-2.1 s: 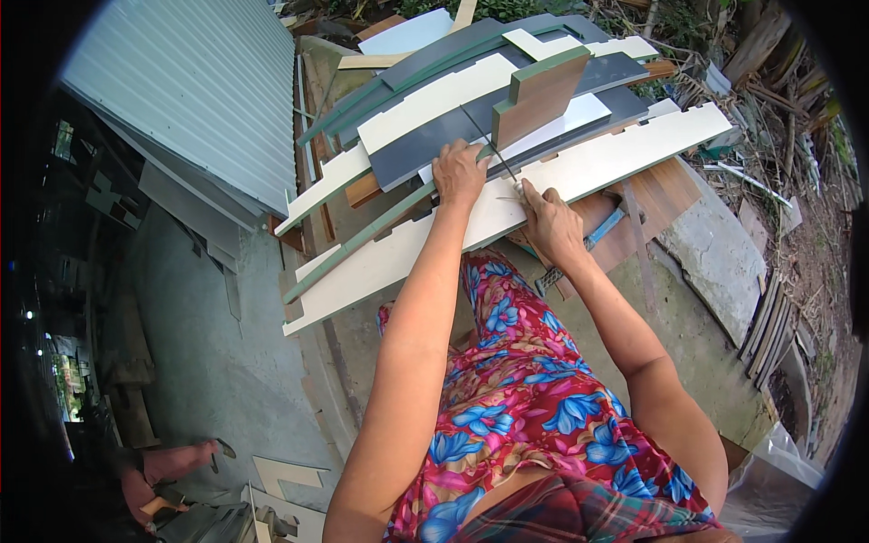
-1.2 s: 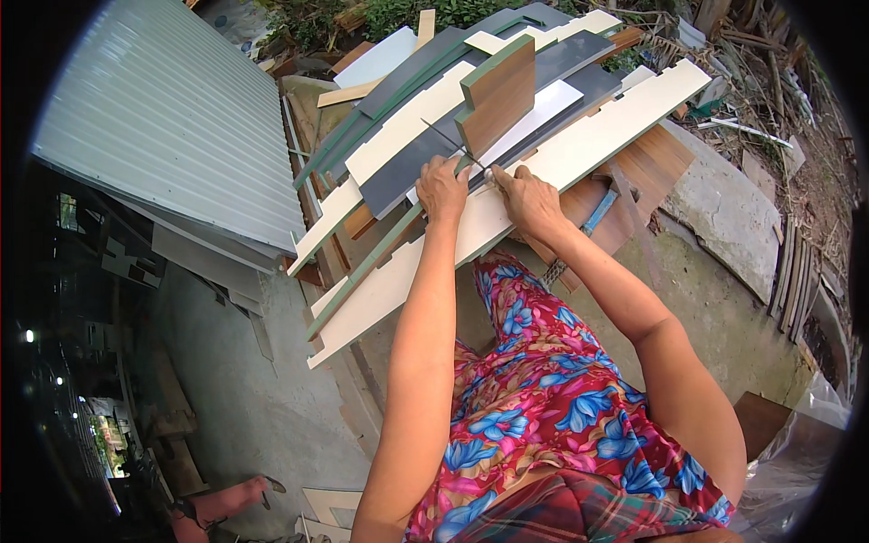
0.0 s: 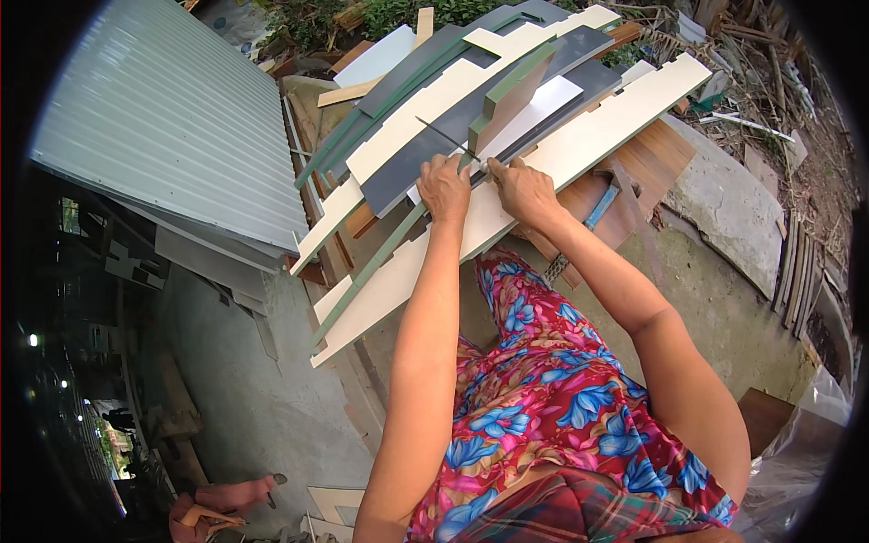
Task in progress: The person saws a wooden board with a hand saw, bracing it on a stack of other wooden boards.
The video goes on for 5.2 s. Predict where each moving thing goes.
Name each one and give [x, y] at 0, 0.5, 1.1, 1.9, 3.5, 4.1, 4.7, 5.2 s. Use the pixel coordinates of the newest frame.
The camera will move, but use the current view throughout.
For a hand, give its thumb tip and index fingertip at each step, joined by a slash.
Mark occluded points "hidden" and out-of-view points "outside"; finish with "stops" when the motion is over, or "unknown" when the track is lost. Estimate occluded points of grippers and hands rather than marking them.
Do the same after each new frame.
brown wooden board with green edge and long narrow arm: [505, 106] [503, 109] [504, 108] [496, 110] [489, 113] [488, 110] [477, 105] [485, 111]
thin-bladed hand saw with wrapped handle: [464, 151] [473, 158] [467, 154] [468, 159] [462, 152] [525, 211] [542, 206] [522, 192]
right hand: [505, 181]/[493, 164] [514, 188]/[501, 170] [505, 183]/[494, 164] [510, 194]/[496, 171] [497, 185]/[486, 162] [571, 257]/[556, 226] [582, 266]/[573, 228] [569, 252]/[557, 213]

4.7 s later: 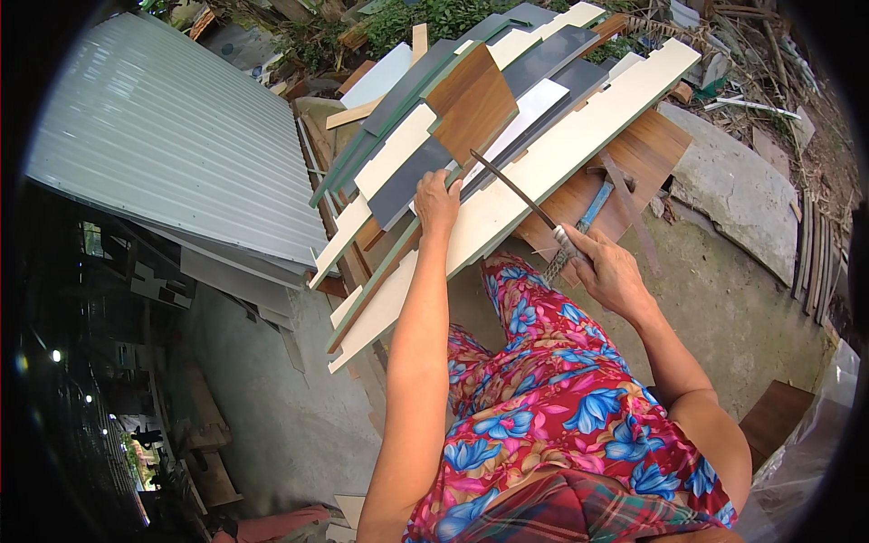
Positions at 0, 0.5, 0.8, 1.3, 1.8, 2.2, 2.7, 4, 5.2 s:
brown wooden board with green edge and long narrow arm: [472, 115] [480, 121] [479, 123] [469, 134] [472, 142] [472, 142] [477, 151] [459, 184] [449, 204]
thin-bladed hand saw with wrapped handle: [535, 208] [514, 196] [515, 204] [509, 201] [510, 194] [507, 196] [513, 191] [514, 215] [447, 268]
left hand: [459, 183]/[446, 174] [464, 190]/[451, 180] [464, 196]/[452, 181] [467, 197]/[456, 179] [469, 198]/[457, 182] [467, 203]/[455, 185] [479, 215]/[460, 200] [468, 246]/[451, 252] [432, 269]/[418, 264]
right hand: [578, 263]/[567, 227] [564, 251]/[550, 213] [565, 256]/[548, 218] [555, 243]/[539, 211] [553, 224]/[538, 197] [548, 226]/[534, 199] [557, 227]/[542, 198] [560, 260]/[543, 229] [504, 296]/[481, 269]

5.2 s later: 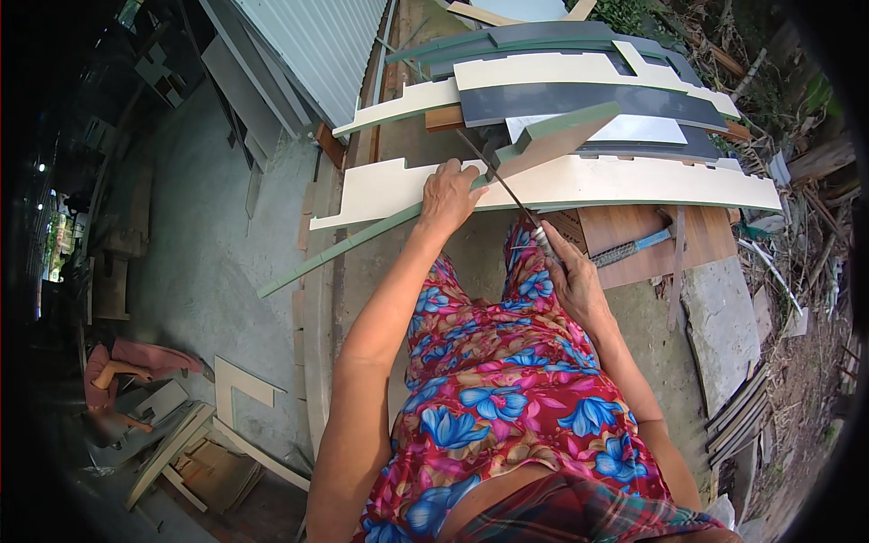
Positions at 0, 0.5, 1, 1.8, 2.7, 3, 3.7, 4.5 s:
brown wooden board with green edge and long narrow arm: [540, 147] [542, 169] [541, 142] [468, 128] [474, 124] [477, 124] [474, 127] [470, 129]
thin-bladed hand saw with wrapped handle: [516, 200] [503, 209] [510, 198] [489, 202] [477, 203] [468, 200] [444, 176] [470, 204]
left hand: [482, 190]/[472, 177] [474, 204]/[469, 186] [487, 197]/[480, 184] [448, 198]/[435, 187] [448, 192]/[437, 180] [447, 191]/[436, 182] stops
right hand: [551, 259]/[548, 221] [544, 262]/[537, 226] [548, 262]/[542, 224] [532, 260]/[524, 220] [517, 252]/[505, 213] [511, 249]/[495, 212] [488, 221]/[467, 187] [505, 253]/[487, 215]

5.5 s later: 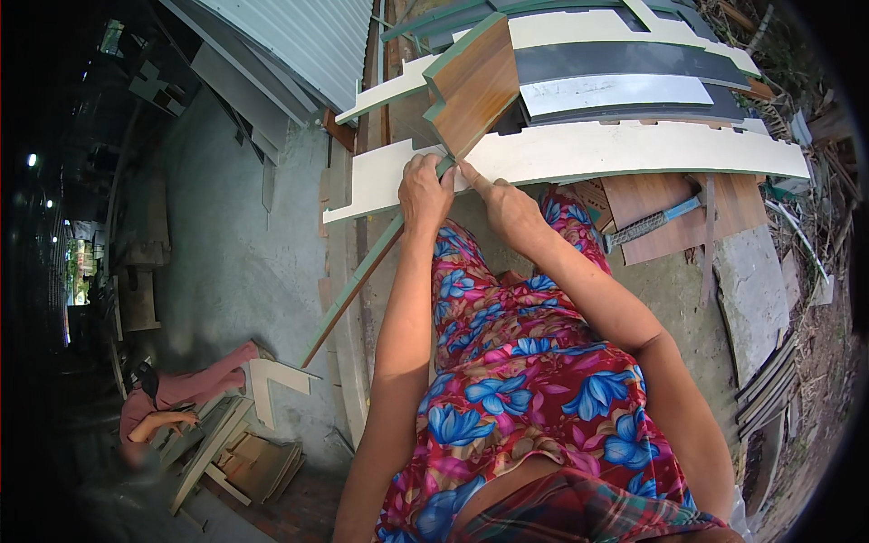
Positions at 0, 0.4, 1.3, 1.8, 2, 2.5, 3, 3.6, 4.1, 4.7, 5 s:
thin-bladed hand saw with wrapped handle: [455, 162] [457, 163] [481, 186] [480, 188] [460, 162] [467, 168] [466, 168] [469, 175] [481, 177] [457, 155] [488, 188]
right hand: [494, 203]/[467, 162] [498, 208]/[475, 167] [514, 243]/[499, 193] [516, 246]/[499, 194] [498, 213]/[475, 165] [506, 220]/[483, 173] [508, 219]/[483, 172] [504, 227]/[482, 174] [525, 231]/[501, 184] [498, 198]/[474, 156] [534, 247]/[512, 200]

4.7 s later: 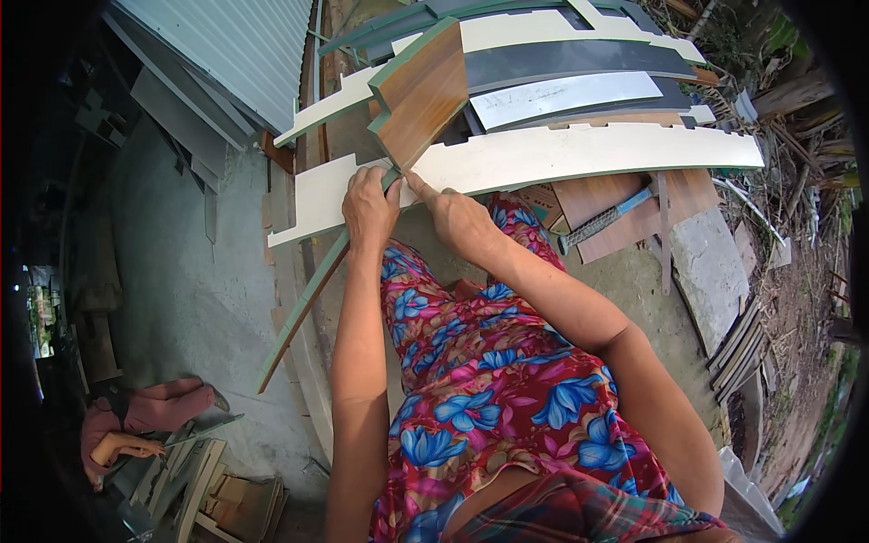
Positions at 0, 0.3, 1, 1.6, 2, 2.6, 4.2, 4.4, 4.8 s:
thin-bladed hand saw with wrapped handle: [402, 172] [436, 204] [445, 198] [437, 190] [412, 166] [411, 167] [440, 194] [422, 176] [438, 195]
right hand: [447, 213]/[419, 172] [489, 258]/[462, 214] [496, 249]/[479, 213] [485, 242]/[463, 203] [450, 207]/[424, 170] [452, 208]/[423, 168] [486, 244]/[461, 201] [466, 217]/[441, 175] [487, 247]/[463, 204]

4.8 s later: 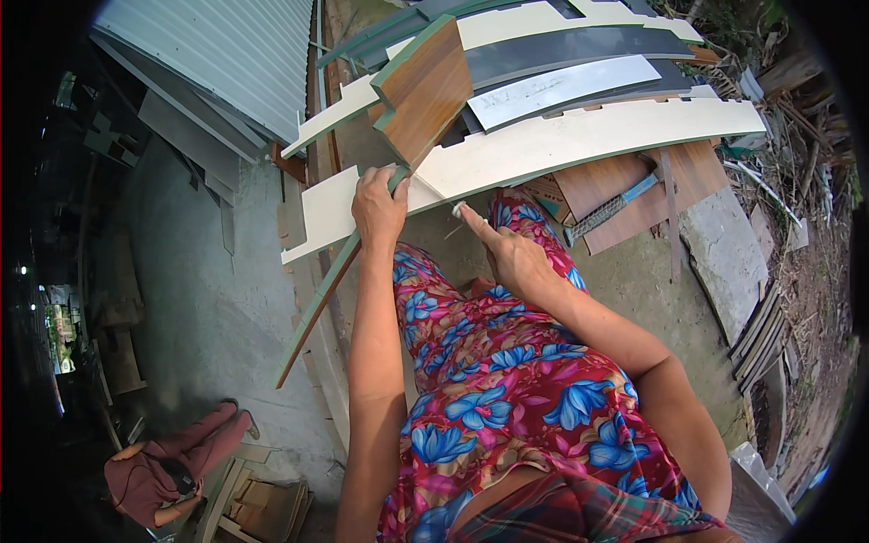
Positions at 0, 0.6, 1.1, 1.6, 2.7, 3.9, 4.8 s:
thin-bladed hand saw with wrapped handle: [440, 195] [440, 196] [424, 183] [411, 170] [437, 192] [427, 190] [411, 175]
right hand: [492, 244]/[465, 203] [494, 247]/[463, 203] [468, 223]/[439, 184] [452, 207]/[423, 167] [488, 241]/[458, 195] [469, 239]/[449, 190] [449, 214]/[423, 173]

